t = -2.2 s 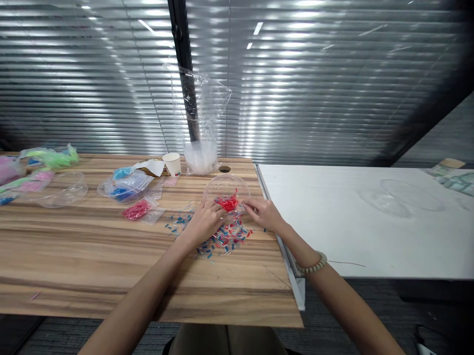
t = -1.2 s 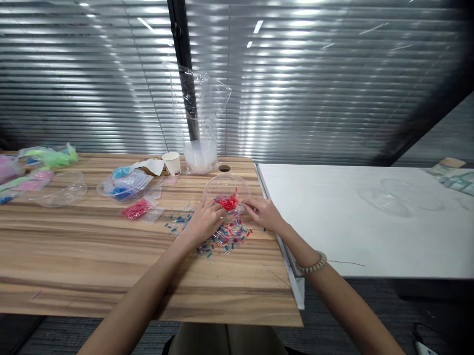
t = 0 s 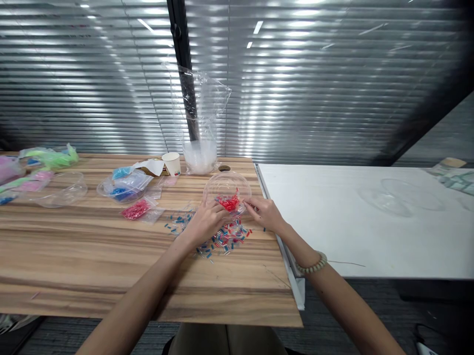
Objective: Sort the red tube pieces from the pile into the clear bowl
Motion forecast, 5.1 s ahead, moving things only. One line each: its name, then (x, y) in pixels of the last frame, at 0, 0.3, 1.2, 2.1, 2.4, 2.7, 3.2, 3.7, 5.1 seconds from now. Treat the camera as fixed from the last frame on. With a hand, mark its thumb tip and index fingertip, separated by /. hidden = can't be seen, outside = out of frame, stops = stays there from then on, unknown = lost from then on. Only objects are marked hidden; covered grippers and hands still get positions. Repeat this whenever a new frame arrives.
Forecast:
clear plastic bowl with red tube pieces: (227, 194) (228, 194) (228, 195) (228, 195) (228, 194) (227, 194) (228, 194) (228, 194) (241, 194)
right hand: (248, 205)/(241, 203) (248, 204)/(241, 203) (249, 204)/(242, 203) (249, 205)/(243, 205) (248, 205)/(242, 204) (248, 206)/(240, 203) (248, 205)/(241, 203) (248, 205)/(241, 204) (265, 194)/(261, 203)

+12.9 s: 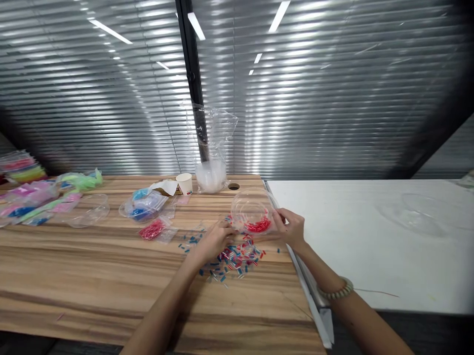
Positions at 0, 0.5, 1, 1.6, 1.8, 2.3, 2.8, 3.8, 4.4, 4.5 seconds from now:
clear plastic bowl with red tube pieces: (253, 214) (260, 205) (258, 206) (255, 210) (254, 212) (250, 216) (249, 215) (246, 216) stops
left hand: (231, 239)/(238, 236) (215, 231)/(223, 231) (217, 235)/(222, 234) (215, 234)/(222, 236) (216, 232)/(222, 230) stops
right hand: (274, 212)/(272, 218) (281, 207)/(278, 215) (279, 208)/(276, 215) (275, 210)/(273, 217) (274, 210)/(272, 217) (269, 213)/(269, 221) (269, 214)/(268, 222) (266, 215)/(266, 224) (264, 216)/(262, 222) (264, 216)/(262, 222)

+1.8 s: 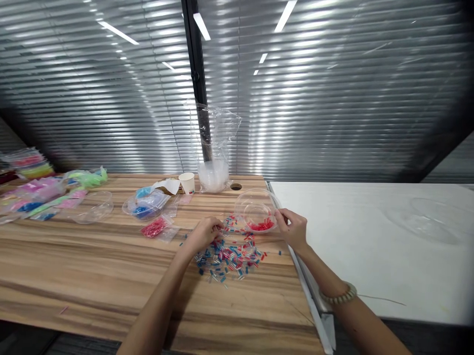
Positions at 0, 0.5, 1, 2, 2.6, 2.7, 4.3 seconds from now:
clear plastic bowl with red tube pieces: (256, 213) (252, 216) (251, 216) (248, 217) stops
right hand: (277, 212)/(274, 219) (272, 215)/(271, 223) (271, 215)/(270, 224) (269, 217)/(268, 225) (266, 217)/(264, 223) stops

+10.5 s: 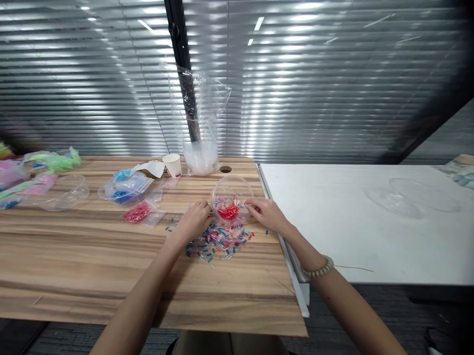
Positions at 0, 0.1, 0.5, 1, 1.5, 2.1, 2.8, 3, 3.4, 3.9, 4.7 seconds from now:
clear plastic bowl with red tube pieces: (232, 199) (232, 199) (232, 199) (237, 192) (241, 186) (241, 185) (240, 187) (240, 187) (241, 189) (237, 195) (239, 191)
right hand: (249, 207)/(242, 206) (249, 207)/(243, 206) (251, 203)/(243, 201) (257, 196)/(251, 193) (260, 194)/(255, 190) (261, 194)/(255, 190) (260, 194)/(254, 190) (260, 194)/(254, 190) (261, 195)/(254, 190) (257, 199)/(249, 195) (261, 196)/(253, 192)

